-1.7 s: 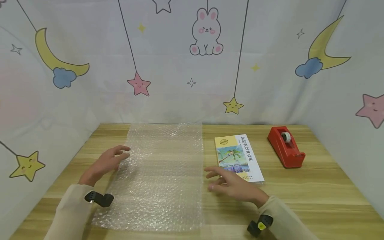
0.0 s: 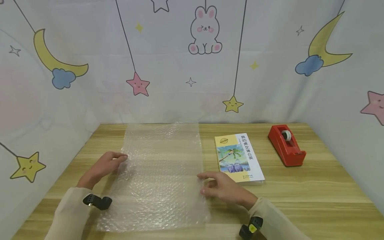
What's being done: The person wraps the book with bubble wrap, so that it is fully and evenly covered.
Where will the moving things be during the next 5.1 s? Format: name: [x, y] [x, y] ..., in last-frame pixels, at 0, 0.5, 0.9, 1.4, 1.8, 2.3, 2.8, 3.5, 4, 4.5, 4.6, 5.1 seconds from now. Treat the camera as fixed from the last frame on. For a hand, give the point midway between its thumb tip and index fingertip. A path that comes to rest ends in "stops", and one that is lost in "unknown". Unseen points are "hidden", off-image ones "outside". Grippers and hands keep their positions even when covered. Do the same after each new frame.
left hand: [125, 156] [123, 166] [124, 170] [123, 172] [123, 174] [121, 173] [122, 158] [151, 151] [170, 147] [186, 142] [190, 142] [209, 144]
right hand: [195, 182] [199, 176] [204, 170] [206, 173] [208, 170] [210, 167] [215, 160] [232, 160] [241, 159] [246, 163] [245, 165] [247, 169]

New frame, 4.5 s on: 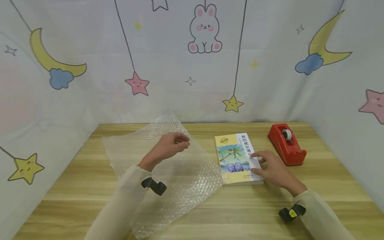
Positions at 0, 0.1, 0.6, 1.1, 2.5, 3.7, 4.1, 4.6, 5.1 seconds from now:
yellow and white paperback book: [238, 157] [238, 157] [238, 158] [238, 158] [243, 154] [239, 145] [231, 145] [220, 146] [213, 147]
left hand: [186, 142] [190, 142] [210, 144] [214, 150] [231, 146] [224, 140] [216, 140] [205, 142] [198, 143]
right hand: [246, 163] [246, 164] [248, 169] [247, 169] [248, 168] [248, 153] [240, 152] [228, 153] [221, 154]

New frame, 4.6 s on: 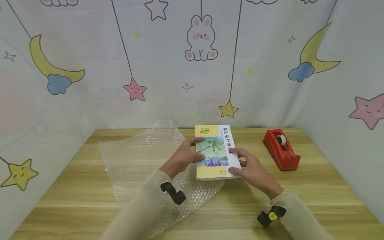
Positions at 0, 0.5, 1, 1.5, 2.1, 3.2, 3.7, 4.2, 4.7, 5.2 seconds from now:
yellow and white paperback book: [216, 151] [209, 153] [201, 152] [188, 154] [172, 157] [154, 161] [153, 161] [155, 163] stops
left hand: [201, 147] [195, 148] [187, 148] [175, 150] [159, 153] [143, 160] [143, 161] [145, 164] [145, 164] [145, 168]
right hand: [224, 158] [217, 159] [209, 159] [198, 161] [183, 166] [164, 173] stops

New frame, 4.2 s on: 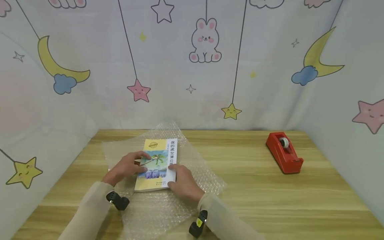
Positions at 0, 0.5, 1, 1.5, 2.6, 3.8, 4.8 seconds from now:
clear bubble wrap sheet: [162, 191] [162, 191] [162, 191] [162, 191] [162, 191] [159, 193] [160, 177]
right hand: [167, 174] [167, 174] [167, 174] [168, 175] [157, 209] [158, 213] [160, 187]

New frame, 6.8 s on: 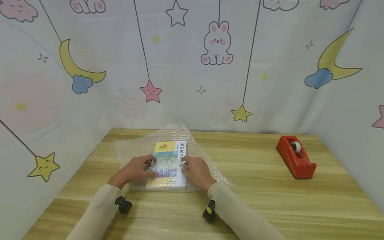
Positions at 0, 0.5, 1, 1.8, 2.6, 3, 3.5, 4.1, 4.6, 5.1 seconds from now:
left hand: [155, 168] [159, 166] [159, 165] [157, 140] [157, 135] [158, 133] [157, 132] [163, 132] [167, 133] [167, 141]
right hand: [179, 163] [173, 171] [172, 173] stops

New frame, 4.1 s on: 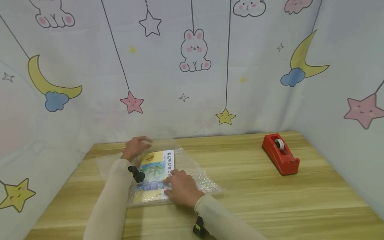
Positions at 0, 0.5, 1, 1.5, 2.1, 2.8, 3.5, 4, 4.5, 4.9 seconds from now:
left hand: [149, 143] [153, 143] [154, 152] [155, 163] [153, 167] [153, 169] [153, 167] [133, 158] [106, 150] [95, 156]

